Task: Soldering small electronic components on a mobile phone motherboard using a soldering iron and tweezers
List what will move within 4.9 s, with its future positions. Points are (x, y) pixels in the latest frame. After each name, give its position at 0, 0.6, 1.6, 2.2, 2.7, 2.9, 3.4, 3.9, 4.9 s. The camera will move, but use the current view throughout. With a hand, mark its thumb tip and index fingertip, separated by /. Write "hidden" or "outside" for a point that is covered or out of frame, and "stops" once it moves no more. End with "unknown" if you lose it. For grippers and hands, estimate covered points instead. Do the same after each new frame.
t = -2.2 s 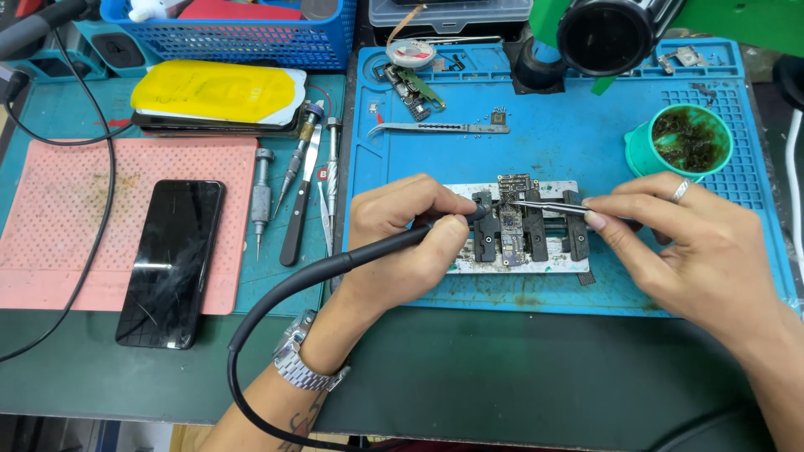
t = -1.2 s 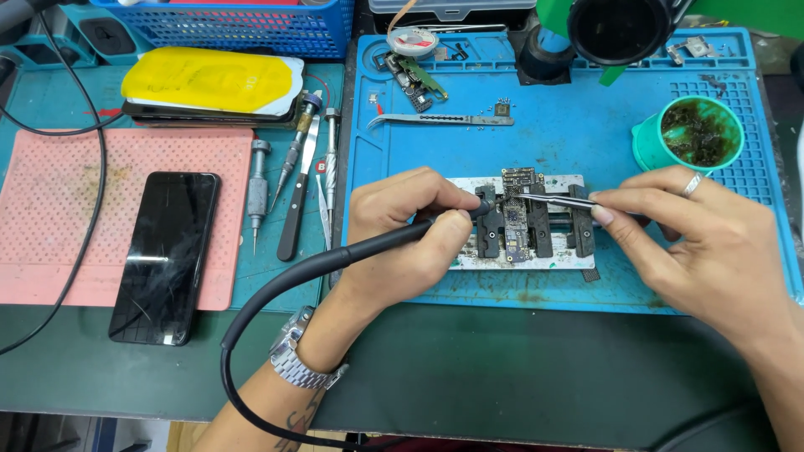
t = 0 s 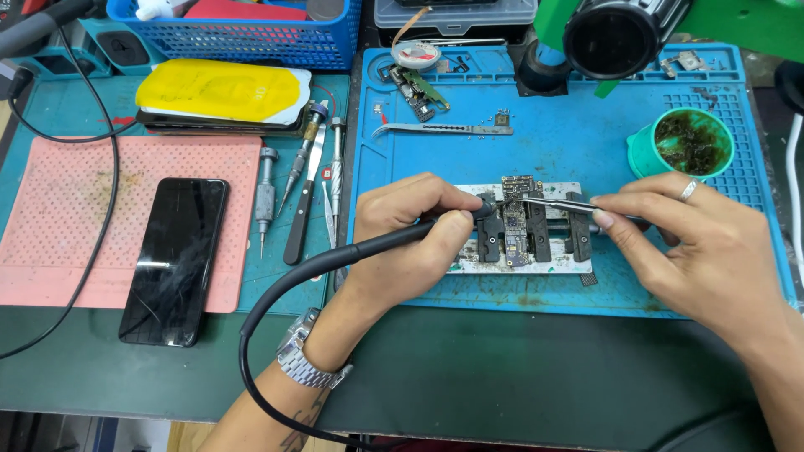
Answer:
left hand: (459, 209)/(477, 213) (459, 208)/(476, 214) (464, 209)/(473, 213) (457, 211)/(473, 211) (454, 214)/(470, 213) (456, 219)/(472, 222) (464, 215)/(476, 218) (464, 216)/(477, 218) (448, 202)/(464, 202)

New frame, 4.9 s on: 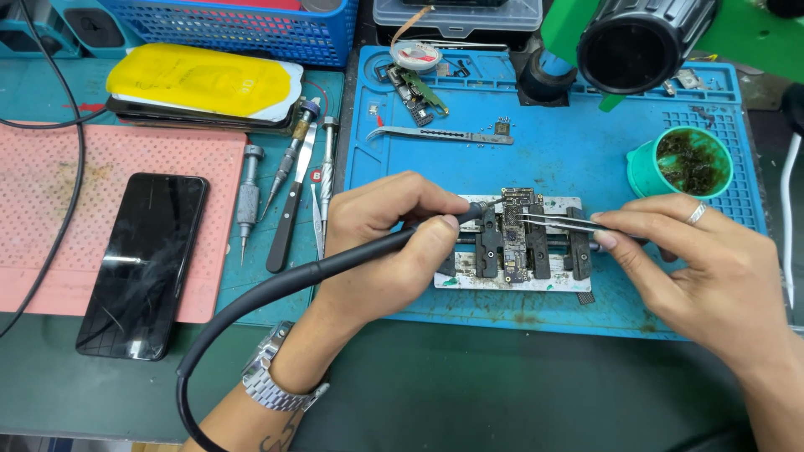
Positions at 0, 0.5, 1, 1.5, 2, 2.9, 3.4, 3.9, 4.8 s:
black soldering iron: (379, 247) (278, 233) (191, 304) (215, 311) (228, 314) (220, 317) (398, 345) (407, 343) (412, 342)
straight metal tweezers: (584, 225) (605, 220) (423, 244) (406, 246) (406, 246) (625, 282) (635, 337) (621, 324) (615, 330)
left hand: (445, 215)/(462, 216) (352, 178)/(372, 168) (258, 272)/(272, 280) (275, 278)/(265, 299) (281, 272)/(256, 298) (277, 301)/(308, 279) (426, 328)/(453, 331) (433, 329)/(462, 324) (433, 328)/(464, 323)
right hand: (606, 243)/(599, 222) (623, 228)/(619, 210) (448, 252)/(437, 239) (428, 260)/(417, 240) (427, 260)/(416, 239) (633, 285)/(623, 266) (648, 336)/(649, 322) (638, 334)/(640, 313) (637, 334)/(634, 319)

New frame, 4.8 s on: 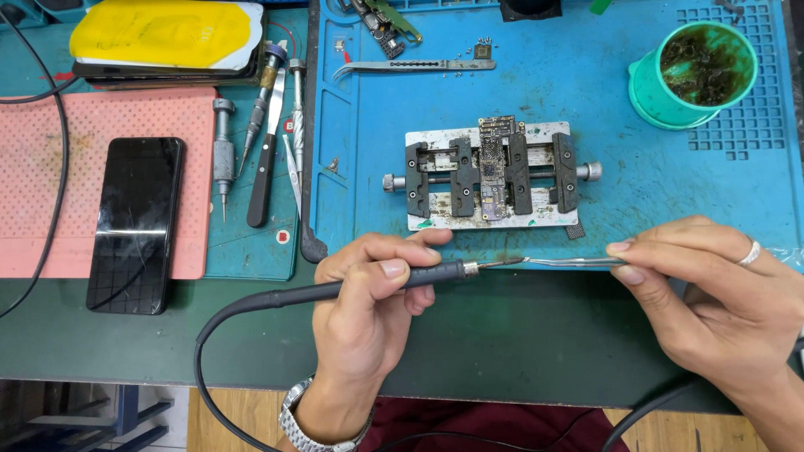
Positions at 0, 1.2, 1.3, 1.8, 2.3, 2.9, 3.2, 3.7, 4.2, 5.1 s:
black soldering iron: (377, 282) (378, 286) (378, 286) (377, 288) (386, 296) (467, 349) stops
straight metal tweezers: (601, 262) (599, 259) (599, 259) (599, 259) (600, 257) (610, 245) stops
left hand: (399, 269)/(431, 262) (402, 271)/(430, 266) (402, 273)/(426, 268) (402, 274)/(426, 269) (406, 285)/(431, 275) (495, 346)/(512, 318) (496, 346)/(513, 315) (491, 336)/(511, 317) (496, 348)/(513, 317) (495, 350)/(514, 320)
right hand: (623, 265)/(620, 250) (621, 264)/(621, 247) (622, 266)/(620, 247) (622, 264)/(622, 246) (623, 261)/(623, 244) (631, 252)/(634, 232) (633, 256)/(633, 232) (633, 251)/(635, 231) (633, 257)/(633, 233) (635, 251)/(637, 231)

